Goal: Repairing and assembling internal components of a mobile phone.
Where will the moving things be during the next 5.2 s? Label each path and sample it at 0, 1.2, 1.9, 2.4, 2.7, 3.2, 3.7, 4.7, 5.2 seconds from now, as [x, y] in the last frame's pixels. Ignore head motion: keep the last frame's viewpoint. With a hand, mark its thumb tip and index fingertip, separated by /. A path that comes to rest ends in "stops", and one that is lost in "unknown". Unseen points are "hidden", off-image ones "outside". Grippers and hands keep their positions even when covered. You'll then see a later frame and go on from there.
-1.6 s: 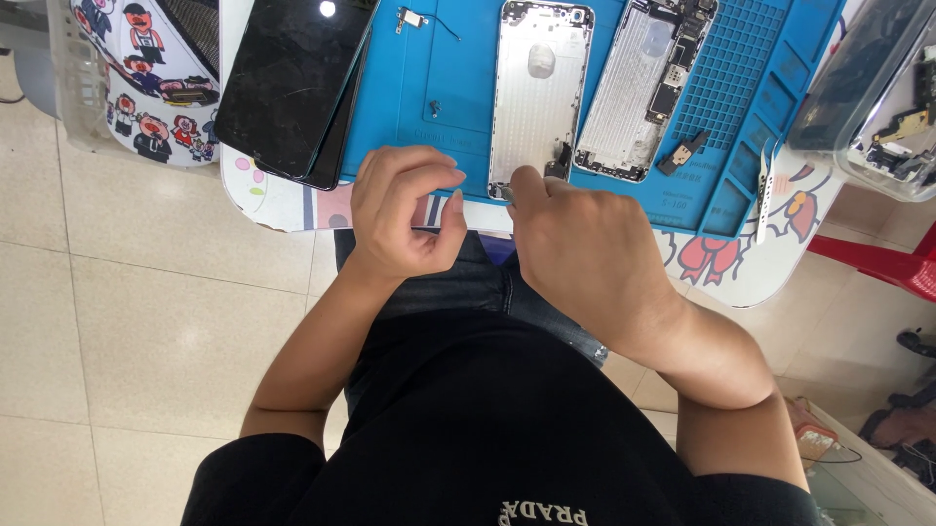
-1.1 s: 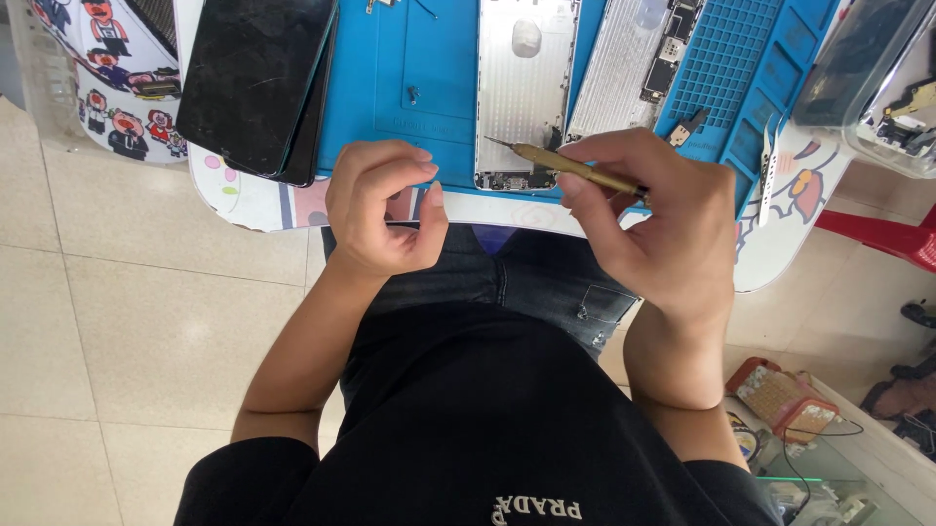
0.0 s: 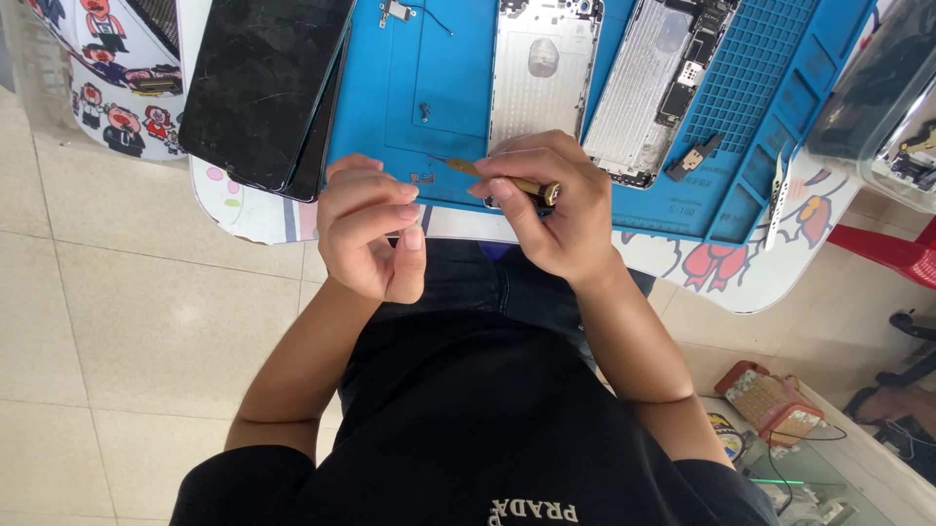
gold precision screwdriver: [497, 177] [624, 182] [641, 188] [638, 189] [638, 190] [658, 208] [631, 211] [590, 219] [574, 232]
left hand: [418, 221]/[405, 209] [559, 184]/[544, 151] [558, 189]/[545, 165] [559, 193]/[546, 169] [556, 198]/[545, 172] [493, 189]/[504, 188] [505, 227]/[517, 221] [523, 222]/[522, 201] [552, 237]/[544, 211]
right hand: [491, 180]/[486, 166] [654, 181]/[629, 173] [676, 197]/[643, 185] [669, 197]/[638, 183] [670, 197]/[638, 185] [690, 217]/[650, 200] [597, 202]/[600, 183] [540, 206]/[563, 200] [527, 216]/[561, 204]

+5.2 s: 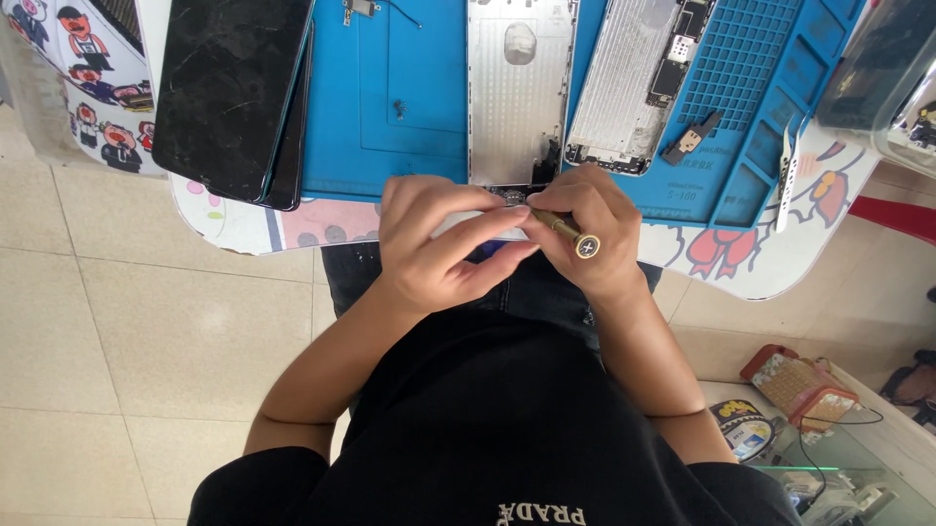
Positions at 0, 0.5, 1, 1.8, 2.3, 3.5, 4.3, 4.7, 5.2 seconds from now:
gold precision screwdriver: [559, 226] [561, 229] [534, 225] [529, 217] [532, 219] [487, 180] [572, 152] [591, 157] [591, 158]
left hand: [531, 234]/[517, 208] [541, 223]/[534, 199] [513, 235]/[510, 202] [503, 222]/[510, 213] [500, 240]/[497, 241] [486, 269]/[480, 268] [486, 189]/[489, 174] [525, 150]/[526, 115] [520, 150]/[521, 124]
right hand: [510, 213]/[542, 199] [557, 243]/[591, 176] [561, 257]/[560, 244] [531, 243]/[558, 224] [524, 238]/[563, 239] [477, 184]/[482, 177] [564, 157]/[567, 147] [595, 152]/[599, 153] [595, 152]/[599, 154]

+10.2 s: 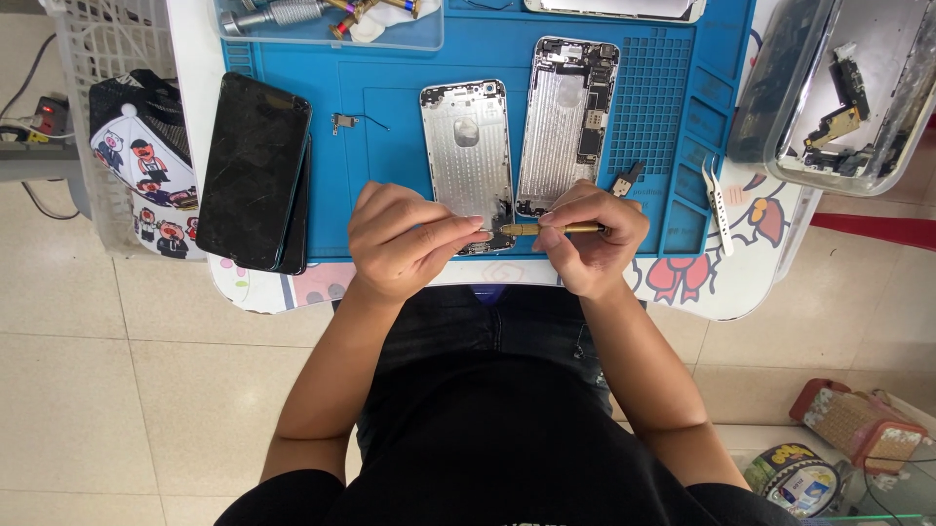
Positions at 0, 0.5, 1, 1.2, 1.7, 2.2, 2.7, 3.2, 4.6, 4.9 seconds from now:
gold precision screwdriver: [550, 229] [553, 227] [552, 229] [553, 227] [561, 234] [535, 240] [535, 240] [539, 238] [543, 244] [531, 233]
left hand: [492, 237]/[475, 224] [486, 228]/[471, 222] [481, 226]/[468, 219] [479, 223]/[469, 219] [480, 244]/[465, 229] [475, 248]/[464, 231] [479, 247]/[467, 233] [476, 251]/[456, 236] [489, 269]/[463, 225] [414, 282]/[393, 224]
right hand: [549, 225]/[553, 222] [554, 222]/[558, 219] [553, 222]/[557, 219] [553, 223]/[557, 220] [560, 228]/[564, 223] [534, 247]/[543, 231] [533, 243]/[542, 231] [541, 240]/[548, 229] [543, 242]/[550, 236] [541, 232]/[549, 221]

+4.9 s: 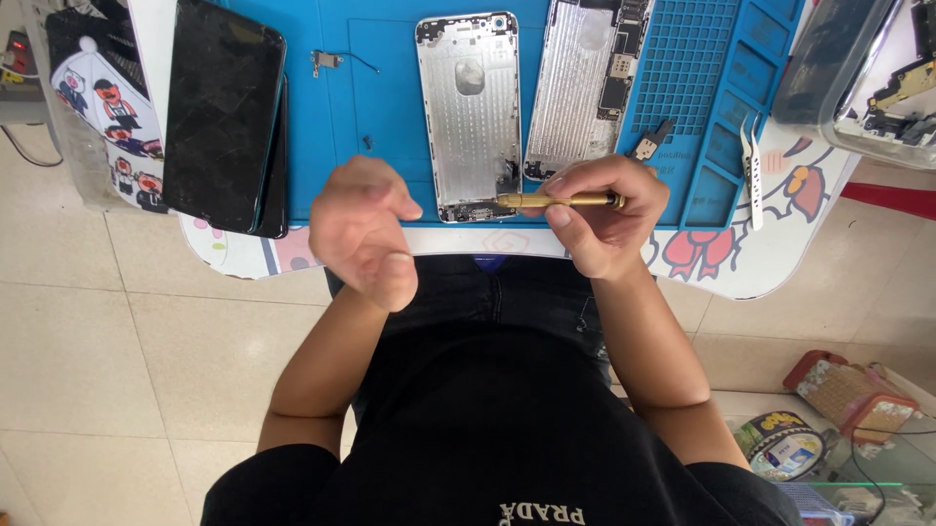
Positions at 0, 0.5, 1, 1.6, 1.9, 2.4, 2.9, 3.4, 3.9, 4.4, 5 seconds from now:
gold precision screwdriver: [550, 200] [553, 195] [545, 221] [530, 234] [528, 239] [506, 251] hidden hidden hidden hidden hidden
left hand: [414, 255]/[391, 186] [504, 282]/[499, 272] [515, 287]/[483, 282] [516, 288]/[483, 280] [517, 289]/[482, 279] [513, 241]/[500, 227] [490, 213]/[475, 209] [482, 260]/[444, 216] [463, 268]/[460, 218] [468, 274]/[466, 238] [467, 268]/[465, 237]
right hand: [562, 200]/[572, 188] [550, 187]/[555, 180] [517, 228]/[524, 206] [483, 246]/[506, 220] [476, 246]/[503, 219] [480, 230]/[509, 223] [481, 229]/[480, 204] [473, 245]/[509, 225] [515, 228]/[518, 224] [509, 232]/[521, 238] [500, 234]/[526, 238]

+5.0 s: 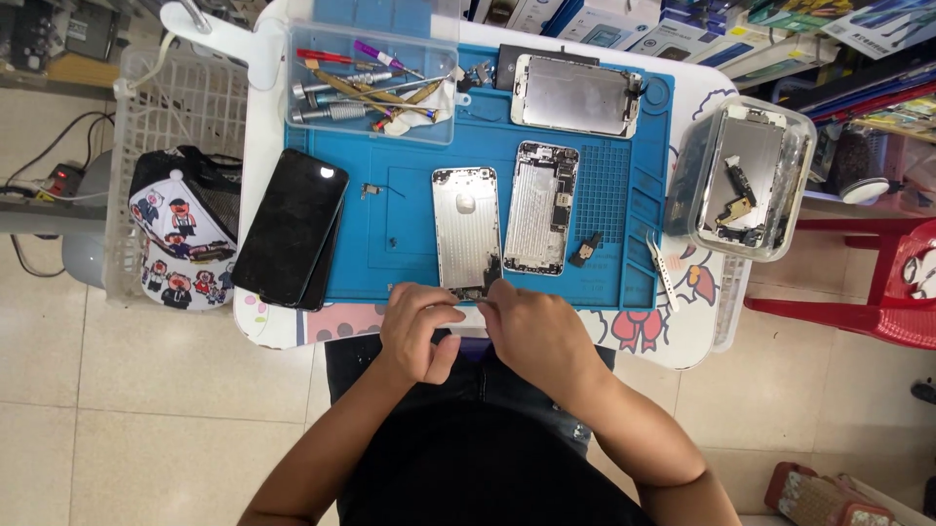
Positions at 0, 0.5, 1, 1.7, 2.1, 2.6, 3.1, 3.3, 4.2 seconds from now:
gold precision screwdriver: hidden [575, 237] [508, 251] [494, 247] [501, 246] [509, 278] [493, 291] [490, 290] [478, 265]
tiny dark phone component: [392, 243] [392, 243] [392, 243] [386, 237] [385, 246] [473, 296] [472, 313] [470, 312] hidden
left hand: [458, 332]/[455, 310] [403, 285]/[389, 271] [387, 245]/[373, 226] [388, 244]/[377, 238] [388, 252]/[373, 250] [471, 299]/[460, 290] [467, 313]/[459, 305] [466, 313]/[457, 304] [467, 329]/[460, 301]
right hand: [481, 308]/[500, 311] [588, 263]/[577, 258] [516, 265]/[503, 265] [505, 266]/[493, 264] [506, 264]/[497, 262] [485, 313]/[490, 290] [476, 319]/[481, 306] [476, 315]/[480, 305] [466, 291]/[469, 282]

